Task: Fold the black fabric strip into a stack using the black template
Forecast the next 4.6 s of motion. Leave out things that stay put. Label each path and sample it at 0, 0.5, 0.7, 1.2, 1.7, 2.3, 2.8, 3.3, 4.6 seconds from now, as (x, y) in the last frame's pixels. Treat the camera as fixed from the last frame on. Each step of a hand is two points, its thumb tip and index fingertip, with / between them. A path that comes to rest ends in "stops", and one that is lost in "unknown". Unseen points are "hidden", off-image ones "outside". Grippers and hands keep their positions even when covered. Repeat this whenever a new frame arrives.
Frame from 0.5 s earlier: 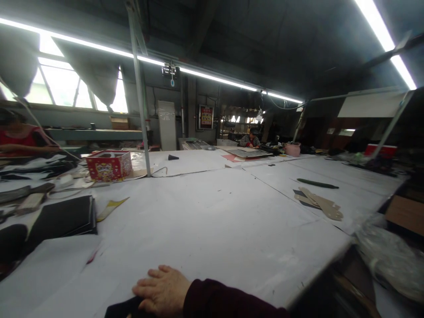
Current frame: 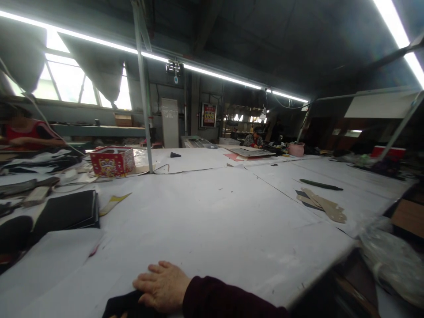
folded black fabric stack: (131, 308) outside outside outside outside outside outside outside outside

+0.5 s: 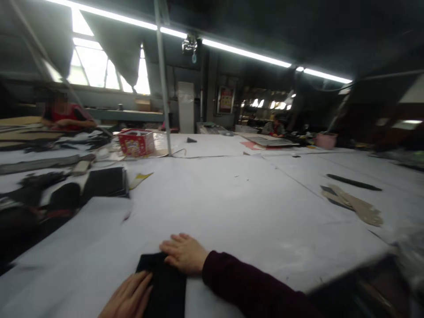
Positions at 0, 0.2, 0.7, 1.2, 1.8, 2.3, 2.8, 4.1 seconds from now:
folded black fabric stack: (163, 290) outside outside outside outside (152, 312) (152, 312) (159, 315)
left hand: (148, 292)/(154, 278) (144, 274)/(146, 266) (146, 268)/(153, 245) (151, 269)/(159, 248) (145, 272)/(158, 249) (142, 268)/(155, 244) (144, 270)/(157, 243) (151, 278)/(157, 264)

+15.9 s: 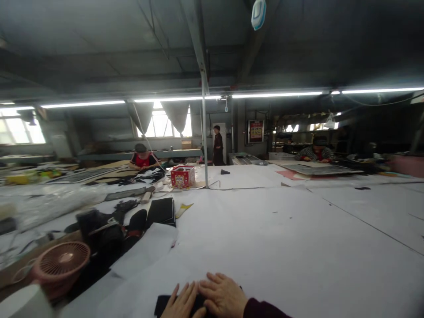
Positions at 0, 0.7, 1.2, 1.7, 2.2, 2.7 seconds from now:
folded black fabric stack: (195, 306) (182, 309) (195, 304) (195, 309) outside outside
right hand: (205, 307)/(195, 289) (210, 292)/(199, 277) (204, 303)/(196, 286) stops

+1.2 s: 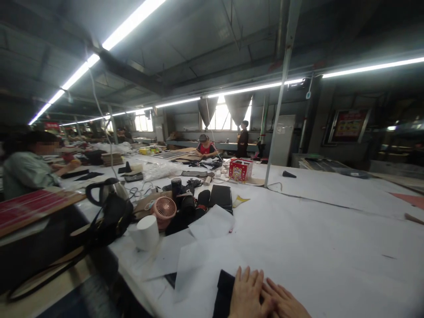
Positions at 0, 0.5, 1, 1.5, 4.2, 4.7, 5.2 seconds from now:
folded black fabric stack: (255, 303) (256, 308) (243, 315) outside (247, 299) (249, 299) outside
left hand: (274, 299)/(264, 272) (252, 292)/(248, 271) (221, 288)/(217, 267) (235, 305)/(229, 274) (251, 315)/(247, 273) outside/(262, 282) outside/(259, 285)

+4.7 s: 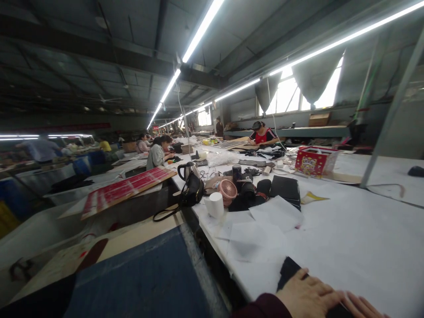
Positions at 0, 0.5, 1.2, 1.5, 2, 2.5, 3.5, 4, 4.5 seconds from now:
folded black fabric stack: (325, 301) outside outside outside outside outside outside outside outside
left hand: outside/(347, 295) outside/(342, 297) (321, 304)/(311, 287) outside/(306, 315) (343, 309)/(353, 285) (342, 309)/(342, 284) (334, 298)/(344, 298) (373, 294)/(357, 289) (355, 300)/(354, 281)

